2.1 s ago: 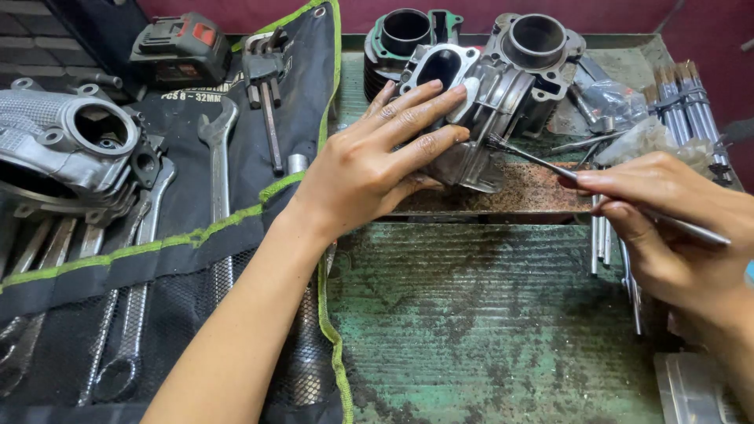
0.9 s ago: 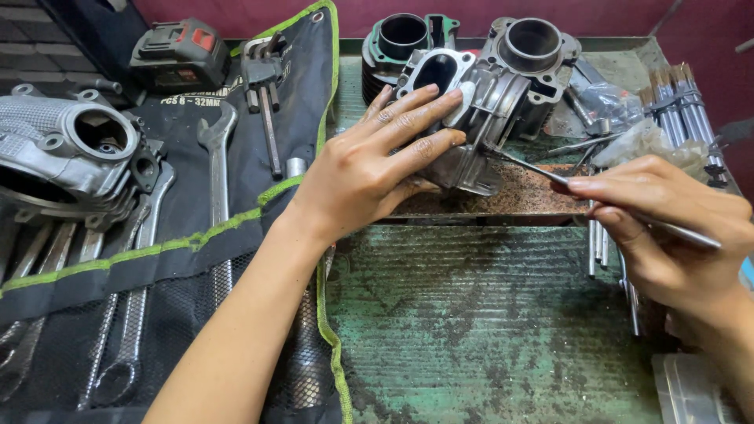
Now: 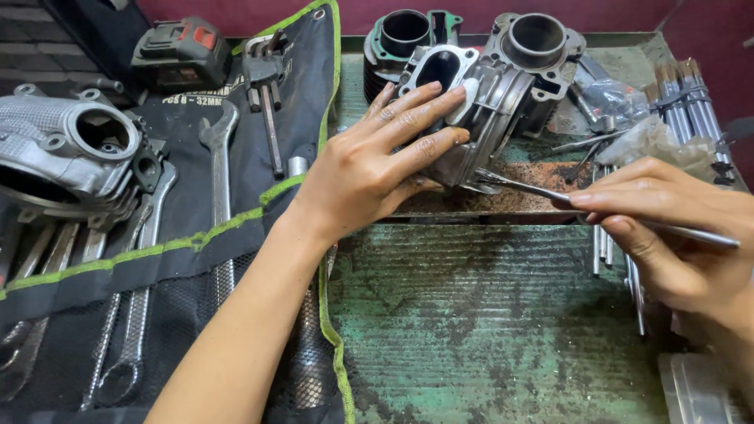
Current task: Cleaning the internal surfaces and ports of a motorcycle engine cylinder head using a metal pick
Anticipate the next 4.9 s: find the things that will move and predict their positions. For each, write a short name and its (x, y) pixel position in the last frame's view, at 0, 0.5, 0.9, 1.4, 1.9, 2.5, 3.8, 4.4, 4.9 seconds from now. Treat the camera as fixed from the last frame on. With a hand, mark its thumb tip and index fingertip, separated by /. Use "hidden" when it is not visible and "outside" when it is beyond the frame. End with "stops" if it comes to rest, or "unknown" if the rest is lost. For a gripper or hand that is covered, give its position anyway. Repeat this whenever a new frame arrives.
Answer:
silver engine cylinder head: (472, 119) (474, 119) (474, 118) (474, 119) (473, 118) (473, 117) (456, 125) (460, 125) (484, 135)
thin metal-handled cleaning brush: (606, 207) (604, 212) (634, 178) (619, 191) (629, 178) (638, 180) (626, 182) (621, 184) (617, 201)
left hand: (445, 179)/(461, 133) (447, 180)/(462, 132) (449, 181)/(464, 132) (450, 181)/(463, 132) (449, 182)/(462, 132) (448, 179)/(458, 133) (367, 158)/(417, 105) (435, 185)/(440, 109) (456, 200)/(472, 124)
right hand: (603, 220)/(580, 195) (601, 217)/(575, 201) (637, 196)/(612, 165) (618, 201)/(598, 176) (627, 184)/(603, 165) (651, 188)/(626, 165) (679, 203)/(643, 178) (668, 207)/(639, 179) (628, 213)/(608, 196)

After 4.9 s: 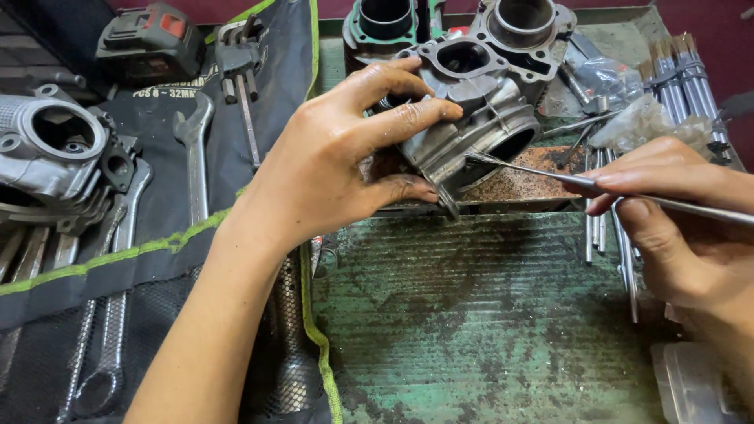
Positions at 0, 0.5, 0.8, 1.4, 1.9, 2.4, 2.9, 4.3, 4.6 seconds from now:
thin metal-handled cleaning brush: (610, 188) (612, 192) (616, 190) (625, 189) (615, 191) (618, 189) (623, 184) (607, 203) (609, 203)
right hand: (621, 201)/(601, 183) (629, 206)/(608, 190) (633, 203)/(613, 191) (648, 198)/(624, 190) (636, 204)/(610, 186) (648, 201)/(617, 188) (653, 189)/(625, 185) (615, 216)/(601, 208) (619, 214)/(605, 207)

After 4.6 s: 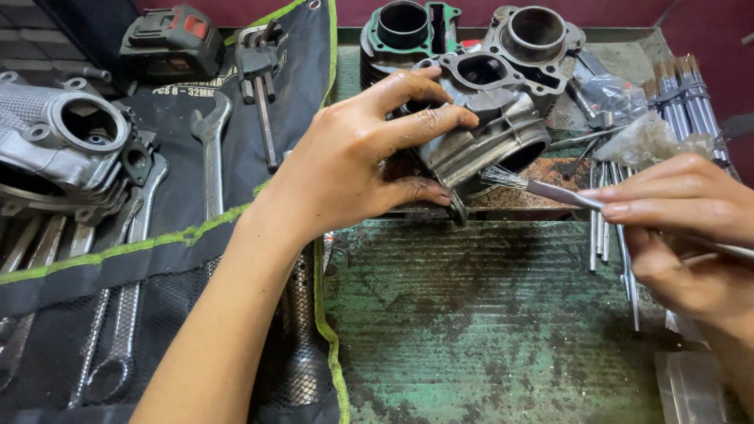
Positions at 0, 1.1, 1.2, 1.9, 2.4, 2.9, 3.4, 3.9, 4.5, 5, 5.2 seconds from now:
thin metal-handled cleaning brush: (617, 211) (623, 201) (619, 205) (617, 202) (619, 205) (620, 205) (629, 198) (622, 204) (665, 169) (661, 175) (645, 190)
right hand: (626, 221)/(613, 214) (630, 219)/(614, 212) (634, 225)/(611, 213) (614, 216)/(610, 201) (618, 222)/(610, 211) (620, 233)/(611, 217) (620, 232)/(619, 206) (644, 220)/(618, 199) (706, 173)/(676, 169) (689, 179)/(670, 175) (679, 200)/(655, 191)

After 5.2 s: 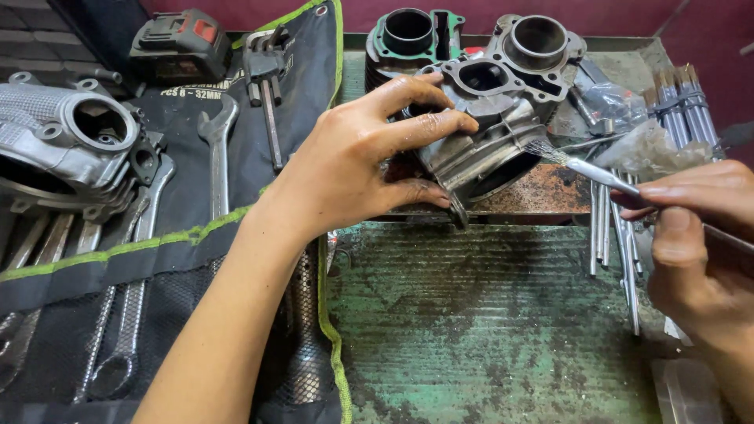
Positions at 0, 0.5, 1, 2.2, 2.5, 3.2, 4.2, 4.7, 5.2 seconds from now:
thin metal-handled cleaning brush: (643, 196) (652, 193) (643, 200) (649, 178) (649, 179) (630, 193) (610, 206) (598, 250) (597, 257)
left hand: (453, 197)/(470, 127) (453, 197)/(470, 129) (453, 199)/(470, 128) (453, 197)/(468, 126) (452, 195)/(467, 125) (454, 195)/(470, 126) (456, 203)/(478, 129) (449, 211)/(476, 142) (447, 205)/(472, 134)
right hand: (676, 205)/(653, 196) (683, 192)/(658, 195) (673, 210)/(650, 204) (683, 192)/(652, 184) (672, 200)/(648, 182) (637, 208)/(621, 188) (623, 224)/(602, 203) (583, 254)/(562, 239) (598, 271)/(572, 250)

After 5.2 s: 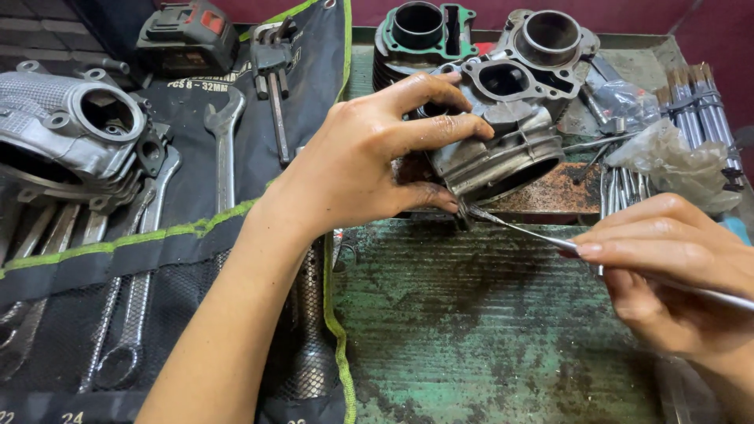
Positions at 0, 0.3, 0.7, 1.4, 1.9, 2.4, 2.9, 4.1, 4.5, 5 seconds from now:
silver engine cylinder head: (494, 135) (494, 135) (494, 135) (494, 135) (492, 132) (490, 132) (488, 133) (475, 130) (464, 123) (466, 121)
thin metal-handled cleaning brush: (610, 259) (613, 272) (611, 276) (608, 314) (580, 285) (585, 289) (584, 290) (572, 240) (557, 243) (553, 250)
left hand: (456, 203)/(484, 131) (461, 203)/(485, 129) (461, 203)/(487, 126) (460, 203)/(485, 124) (460, 200)/(483, 121) (458, 198)/(481, 121) (460, 203)/(477, 125) (449, 151)/(446, 114) (443, 136)/(432, 105) (449, 130)/(437, 96)
right hand: (611, 273)/(585, 252) (596, 274)/(575, 259) (583, 273)/(566, 258) (579, 319)/(555, 287) (562, 299)/(540, 269) (575, 311)/(548, 272) (560, 294)/(544, 273) (558, 238)/(539, 221) (551, 250)/(529, 226) (546, 254)/(528, 233)

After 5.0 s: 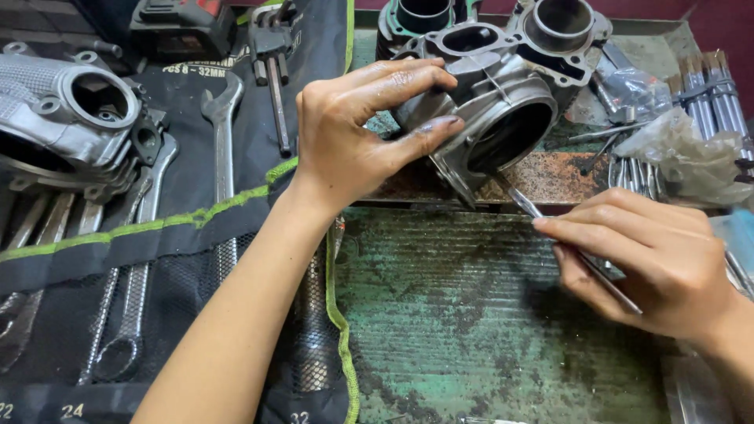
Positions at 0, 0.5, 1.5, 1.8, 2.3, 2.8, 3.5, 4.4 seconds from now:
thin metal-handled cleaning brush: (565, 244) (593, 231) (625, 202) (664, 181) (669, 149) (677, 136) (646, 176) (637, 186)
left hand: (460, 118)/(449, 82) (456, 116)/(450, 78) (457, 118)/(446, 69) stops
right hand: (557, 248)/(539, 226) (576, 233)/(563, 211) (617, 203)/(617, 194) (696, 180)/(671, 178) (730, 191)/(712, 157) (728, 158)/(712, 126) (664, 178)/(646, 169) (675, 198)/(643, 181)

